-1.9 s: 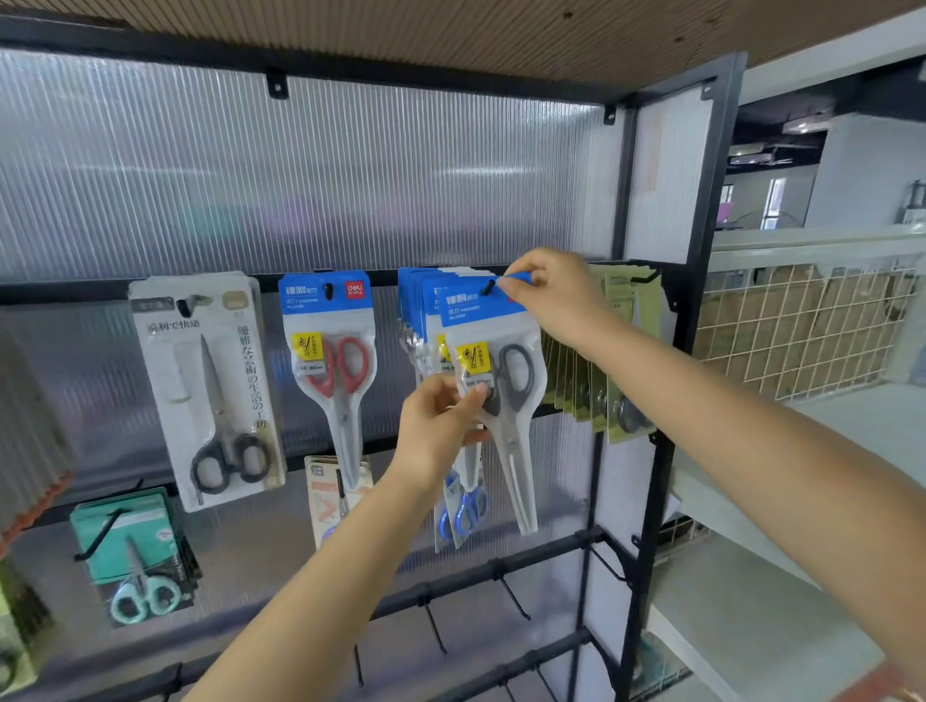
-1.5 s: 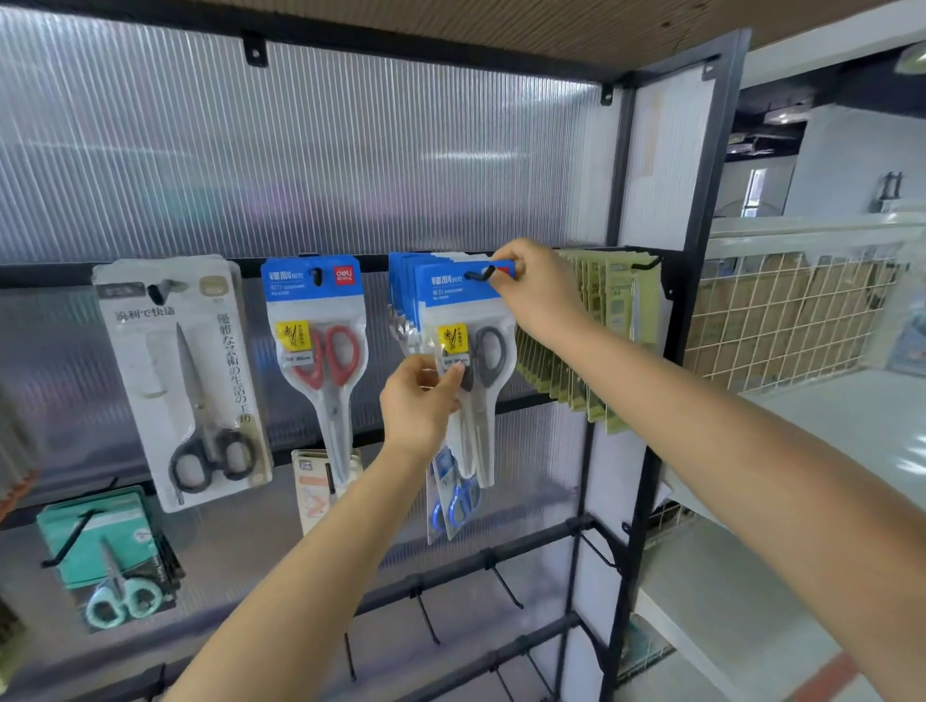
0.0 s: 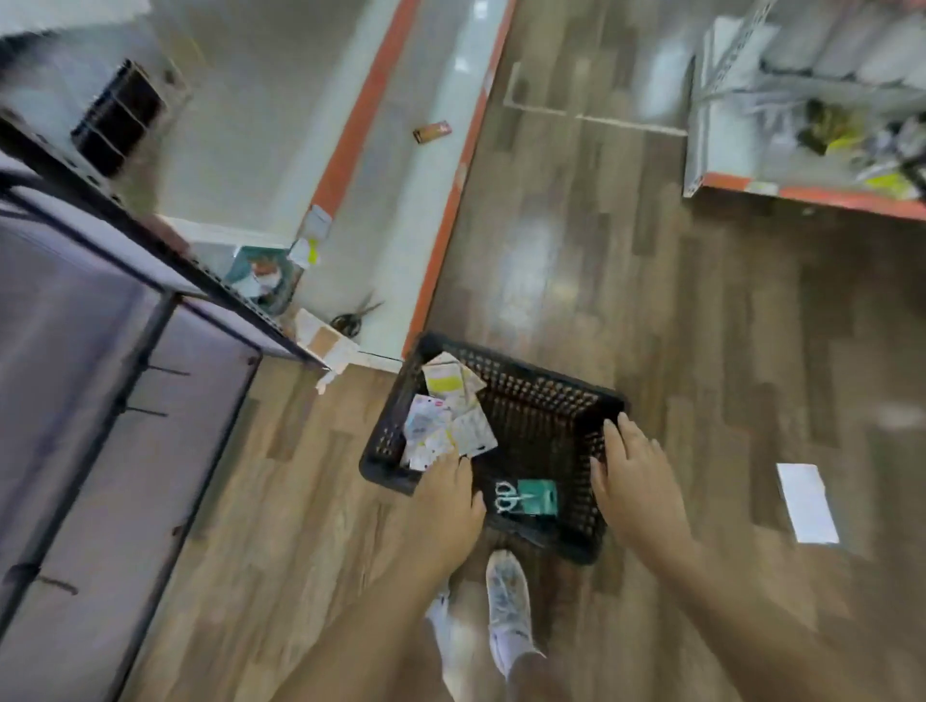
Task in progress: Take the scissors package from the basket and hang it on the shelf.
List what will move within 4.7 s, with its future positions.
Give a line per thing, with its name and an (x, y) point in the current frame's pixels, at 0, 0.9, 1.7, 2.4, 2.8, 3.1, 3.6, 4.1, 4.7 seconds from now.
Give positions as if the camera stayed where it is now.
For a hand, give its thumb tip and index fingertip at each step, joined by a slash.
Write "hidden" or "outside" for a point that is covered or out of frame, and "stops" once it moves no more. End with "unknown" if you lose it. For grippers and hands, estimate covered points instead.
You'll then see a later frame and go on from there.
cream Office scissors pack: (460, 437) (460, 437) (465, 439) (478, 446) stops
white and blue Deli HOME scissors pack: hidden (481, 426) (479, 422) (520, 438) (523, 435) (521, 433) (525, 445) stops
left hand: (482, 480)/(467, 450) (478, 444)/(471, 408) (462, 440)/(469, 410) (476, 455)/(481, 416) (478, 466)/(477, 426) (486, 452)/(486, 429) (476, 418)/(472, 424) (444, 429)/(477, 435) (448, 429)/(488, 439)
right hand: (598, 487)/(611, 444) (474, 447)/(489, 414) (457, 448)/(484, 418) (512, 466)/(534, 434) (505, 453)/(527, 427) (513, 449)/(527, 429) (533, 445)/(531, 440) (530, 464)/(499, 449) (533, 445)/(500, 446)

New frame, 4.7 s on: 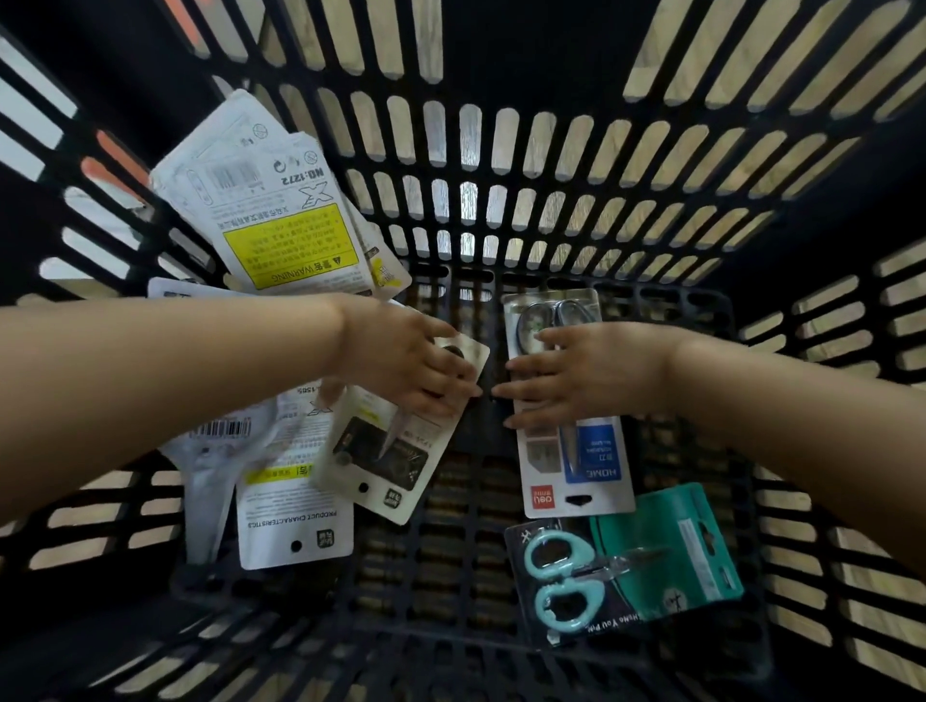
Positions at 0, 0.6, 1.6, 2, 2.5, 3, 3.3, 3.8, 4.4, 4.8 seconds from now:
cream Office scissors pack: (401, 420) (411, 419) (412, 422) (421, 425) (467, 369) (445, 414) (445, 417) (441, 420) (451, 413) (451, 416)
white and blue Deli HOME scissors pack: (567, 405) (575, 395) (578, 401) (579, 399) (580, 402) (579, 397) (593, 401) (597, 334) (588, 391) (590, 392)
left hand: (332, 397)/(461, 400) (338, 425)/(465, 381) (349, 442)/(452, 374) (358, 435)/(443, 350) (493, 419)/(448, 282) (462, 436)/(414, 368) (459, 438)/(407, 357) (460, 439)/(395, 358) (479, 463)/(450, 349) (469, 465)/(440, 346)
right hand: (594, 388)/(499, 412) (627, 404)/(516, 373) (621, 424)/(529, 369) (618, 421)/(541, 362) (618, 426)/(541, 364) (642, 426)/(536, 360) (641, 423)/(540, 356) (568, 386)/(615, 282) (542, 434)/(595, 352) (548, 432)/(610, 350)

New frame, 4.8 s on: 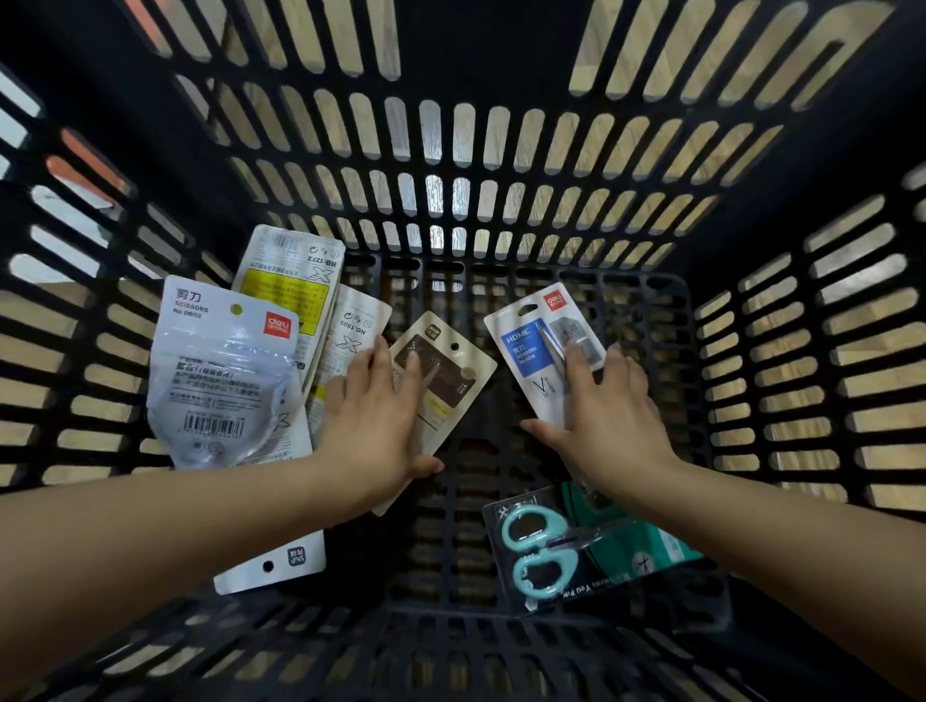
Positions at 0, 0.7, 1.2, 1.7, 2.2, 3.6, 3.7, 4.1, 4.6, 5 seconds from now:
cream Office scissors pack: (427, 402) (446, 341) hidden hidden hidden hidden hidden hidden hidden hidden
white and blue Deli HOME scissors pack: (558, 373) (564, 344) hidden hidden hidden hidden hidden hidden hidden hidden
left hand: (447, 450)/(414, 336) (455, 430)/(431, 297) unknown
right hand: (520, 413)/(576, 333) (522, 402)/(555, 292) unknown

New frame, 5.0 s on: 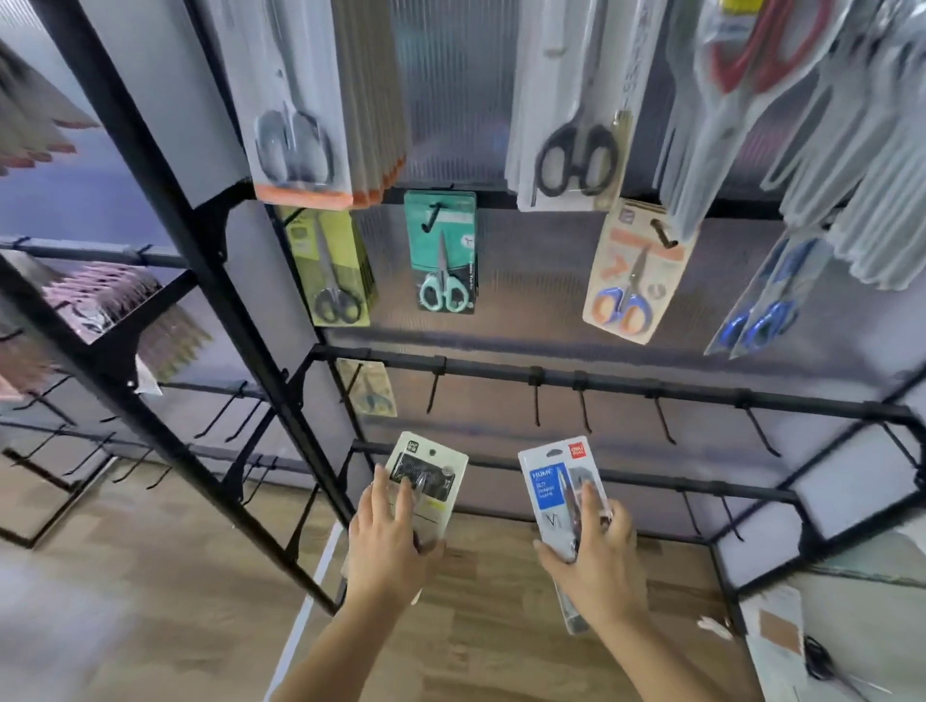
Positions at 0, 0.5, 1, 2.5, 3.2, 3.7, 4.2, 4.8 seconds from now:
cream Office scissors pack: (417, 499) (417, 496) (425, 441) (430, 413) (441, 383) (429, 386) stops
white and blue Deli HOME scissors pack: (570, 521) (539, 519) (515, 483) (529, 462) (530, 463) (512, 488) (532, 498) (534, 460)
left hand: (447, 531)/(403, 469) (441, 523)/(412, 472) (435, 476)/(417, 439) (443, 450)/(423, 416) (466, 433)/(436, 398) (501, 482)/(510, 478) (521, 482)/(526, 481) (515, 459)/(517, 458)
right hand: (530, 559)/(583, 491) (506, 544)/(556, 494) (487, 510)/(530, 462) (502, 483)/(542, 445) (502, 486)/(544, 450) (502, 512)/(545, 469) (545, 434)/(542, 439) (551, 408)/(550, 407)

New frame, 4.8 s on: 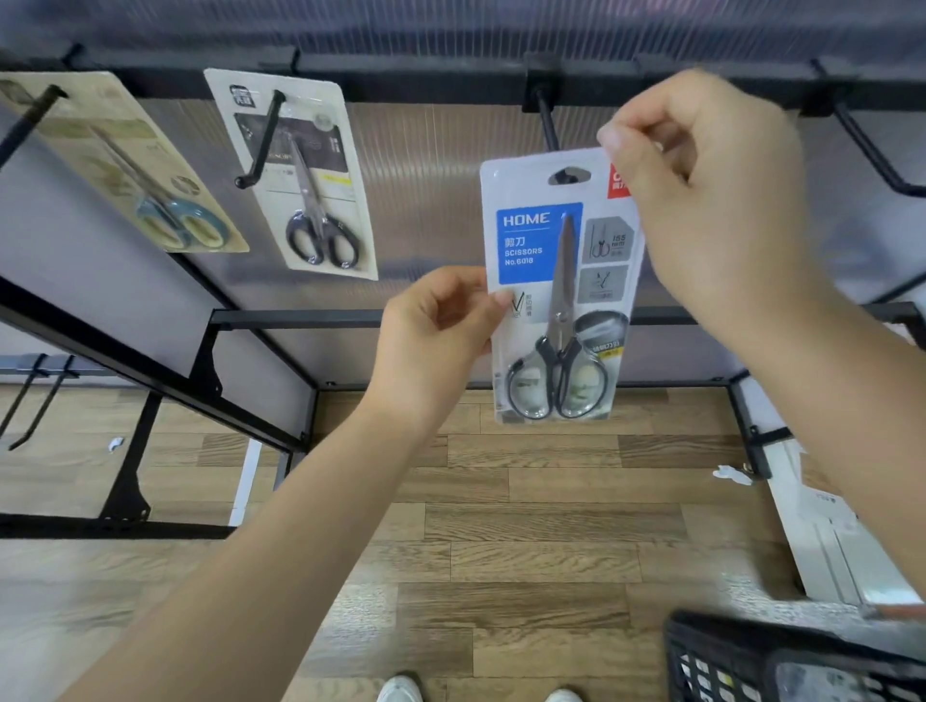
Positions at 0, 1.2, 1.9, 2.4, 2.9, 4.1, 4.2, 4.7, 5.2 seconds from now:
white and blue Deli HOME scissors pack: (560, 287) (527, 186) (535, 245) hidden hidden hidden hidden hidden hidden
tapered scissors pouch with blue and white header: hidden hidden hidden (777, 670) (777, 670) outside outside outside outside
left hand: (507, 294)/(513, 288) (475, 188)/(481, 177) (567, 452)/(573, 398) outside outside outside outside outside outside
right hand: (612, 118)/(599, 130) (606, 177)/(597, 77) (655, 500)/(707, 433) outside outside outside outside outside outside

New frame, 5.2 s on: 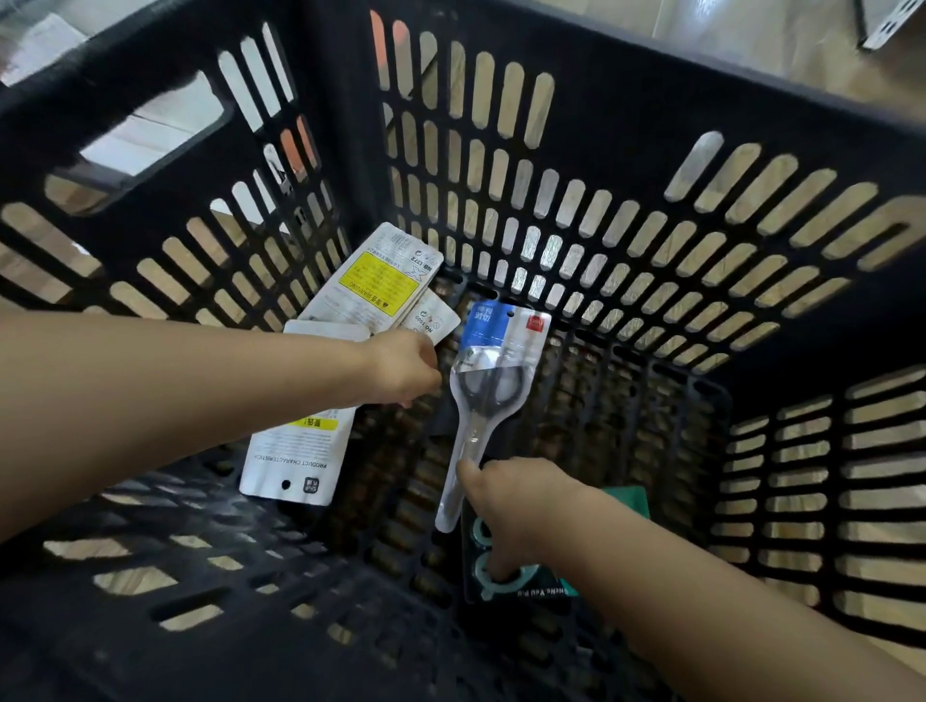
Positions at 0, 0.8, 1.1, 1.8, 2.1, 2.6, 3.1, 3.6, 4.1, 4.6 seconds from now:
tapered scissors pouch with blue and white header: (489, 388) (496, 379) (489, 380) (490, 380) (490, 379) (514, 382) (472, 320) hidden hidden hidden
teal scissors pack: (557, 543) (551, 443) (567, 432) (569, 440) (568, 448) (571, 459) (647, 416) hidden hidden hidden
left hand: (431, 377)/(435, 382) (480, 394)/(483, 324) (529, 420)/(507, 345) (522, 411)/(478, 336) (517, 401)/(478, 337) (525, 417)/(518, 338) (480, 362)/(465, 263) unknown
right hand: (490, 559)/(462, 473) (487, 447)/(562, 386) (511, 470)/(525, 456) (505, 428)/(581, 382) (514, 455)/(557, 424) (517, 503)/(544, 446) (571, 424)/(597, 367) unknown

